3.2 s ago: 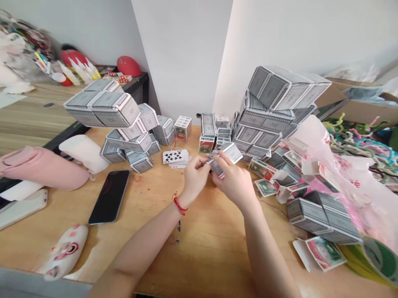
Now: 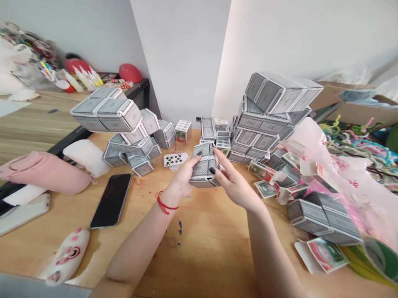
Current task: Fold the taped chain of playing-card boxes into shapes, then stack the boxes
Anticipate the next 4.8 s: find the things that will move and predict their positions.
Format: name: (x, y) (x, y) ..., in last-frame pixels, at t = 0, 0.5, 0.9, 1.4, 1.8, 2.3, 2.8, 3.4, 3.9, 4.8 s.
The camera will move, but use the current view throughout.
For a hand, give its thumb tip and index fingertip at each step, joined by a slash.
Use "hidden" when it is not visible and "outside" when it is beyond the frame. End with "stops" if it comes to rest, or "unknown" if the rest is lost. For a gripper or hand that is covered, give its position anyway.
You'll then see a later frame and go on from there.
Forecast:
taped chain of grey playing-card boxes: (205, 166) (202, 164) (200, 164) (198, 164) (197, 163) (212, 157) (223, 164) (220, 170) (222, 173) (217, 171)
left hand: (204, 156)/(208, 154) (199, 156)/(205, 157) (198, 157)/(203, 157) (197, 158)/(201, 158) (195, 155)/(202, 154) (204, 152)/(216, 150) (205, 186)/(203, 154) (213, 193)/(210, 144) (216, 196)/(212, 148) (214, 180)/(205, 156)
right hand: (214, 171)/(213, 148) (208, 171)/(200, 157) (209, 172)/(201, 156) (206, 172)/(199, 155) (194, 182)/(203, 151) (208, 177)/(220, 147) (234, 182)/(240, 156) (229, 194)/(233, 158) (227, 195)/(233, 159) (222, 183)/(230, 161)

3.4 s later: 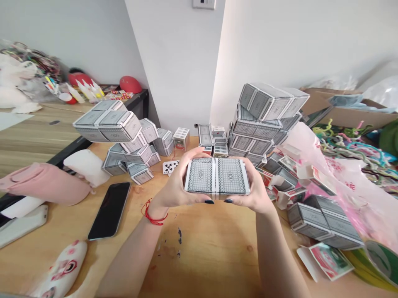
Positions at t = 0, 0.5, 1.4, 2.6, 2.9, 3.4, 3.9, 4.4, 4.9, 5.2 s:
taped chain of grey playing-card boxes: (217, 176) (219, 179) (214, 178) (211, 178) (205, 182) (205, 175) (206, 177) (210, 192) stops
left hand: (211, 199)/(206, 151) (214, 202)/(209, 155) (211, 186)/(202, 163) (209, 186)/(206, 153) (209, 195)/(204, 163) (200, 168)/(194, 159) (205, 166)/(193, 155) (209, 187)/(204, 172) (210, 195)/(206, 179) (210, 182)/(208, 175)
right hand: (226, 200)/(229, 164) (224, 200)/(229, 165) (219, 188)/(226, 167) (213, 188)/(216, 160) (202, 192)/(206, 166) (209, 195)/(213, 159) (217, 172)/(217, 166) (215, 182)/(217, 172) (210, 189)/(214, 182) (217, 178)/(215, 175)

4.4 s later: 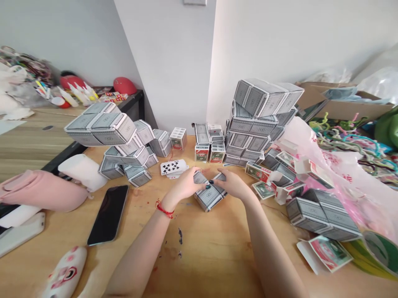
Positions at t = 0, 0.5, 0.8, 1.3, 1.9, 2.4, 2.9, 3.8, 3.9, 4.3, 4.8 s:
taped chain of grey playing-card boxes: (209, 191) (210, 194) (210, 192) (212, 194) (213, 191) (212, 193) (213, 194) (216, 194) stops
left hand: (208, 186)/(202, 171) (209, 194)/(205, 178) (208, 181)/(207, 175) (204, 178)/(206, 178) (222, 204)/(220, 179) (227, 214)/(221, 182) (222, 214)/(221, 185) (217, 198)/(206, 172) (215, 200)/(209, 177) (211, 208)/(212, 198) (211, 206)/(211, 202)
right hand: (214, 181)/(216, 171) (209, 188)/(212, 181) (215, 177)/(213, 174) (225, 177)/(219, 176) (232, 186)/(227, 181) (229, 193)/(222, 186) (226, 203)/(221, 195) (222, 195)/(226, 173) (220, 196)/(222, 179) (219, 206)/(221, 199) (221, 204)/(221, 203)

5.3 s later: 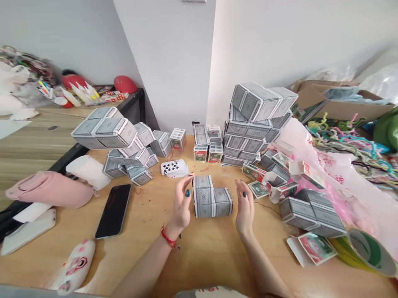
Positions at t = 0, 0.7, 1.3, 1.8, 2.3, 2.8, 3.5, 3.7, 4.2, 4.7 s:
taped chain of grey playing-card boxes: (210, 199) (210, 199) (206, 194) (207, 195) (210, 200) (209, 200) (215, 191) (217, 192) (214, 196) (217, 204)
left hand: (188, 191)/(191, 177) (190, 181)/(190, 175) (205, 191)/(195, 175) (203, 187)/(197, 178) (201, 191)/(201, 182) (222, 211)/(218, 195) (216, 203)/(213, 195) (216, 202)/(213, 185) (216, 201)/(217, 184) (217, 194)/(215, 198)
right hand: (243, 198)/(236, 186) (236, 180)/(229, 173) (213, 187)/(213, 190) (214, 188)/(212, 185) (225, 183)/(223, 181) (216, 187)/(217, 185) (228, 196)/(231, 178) (228, 197)/(229, 176) (224, 194)/(225, 174) (221, 183)/(220, 181)

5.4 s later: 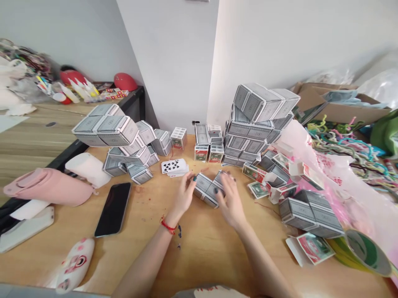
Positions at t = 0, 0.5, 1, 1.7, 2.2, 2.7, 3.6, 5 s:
taped chain of grey playing-card boxes: (210, 189) (210, 188) (209, 185) (203, 187) (197, 183) (198, 188) (200, 197) (194, 197)
small white bundle of card packs: (178, 137) (178, 137) (178, 137) (178, 137) (178, 137) (178, 137) (178, 137) (190, 142)
left hand: (193, 180)/(194, 173) (193, 186)/(190, 175) (219, 204)/(215, 178) (205, 207)/(211, 187) (194, 199)/(203, 182) unknown
right hand: (217, 192)/(219, 177) (208, 201)/(218, 180) (220, 203)/(226, 180) (233, 191)/(230, 184) (227, 190)/(224, 189) (225, 191)/(221, 191) (230, 189)/(223, 187) (224, 189)/(218, 194)

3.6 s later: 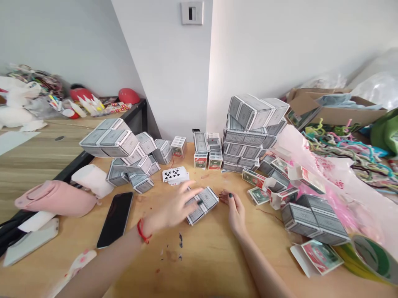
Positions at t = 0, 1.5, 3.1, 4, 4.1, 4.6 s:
small white bundle of card packs: (178, 147) (190, 150) stops
long grey playing-card box: (162, 151) (162, 151) hidden (176, 142) stops
left hand: (196, 204)/(201, 189) (196, 144)/(193, 140) unknown
right hand: (230, 195)/(224, 194) (225, 195)/(219, 201) (223, 196)/(219, 205) (224, 196)/(219, 203) (224, 196)/(219, 203) (225, 202)/(220, 193)

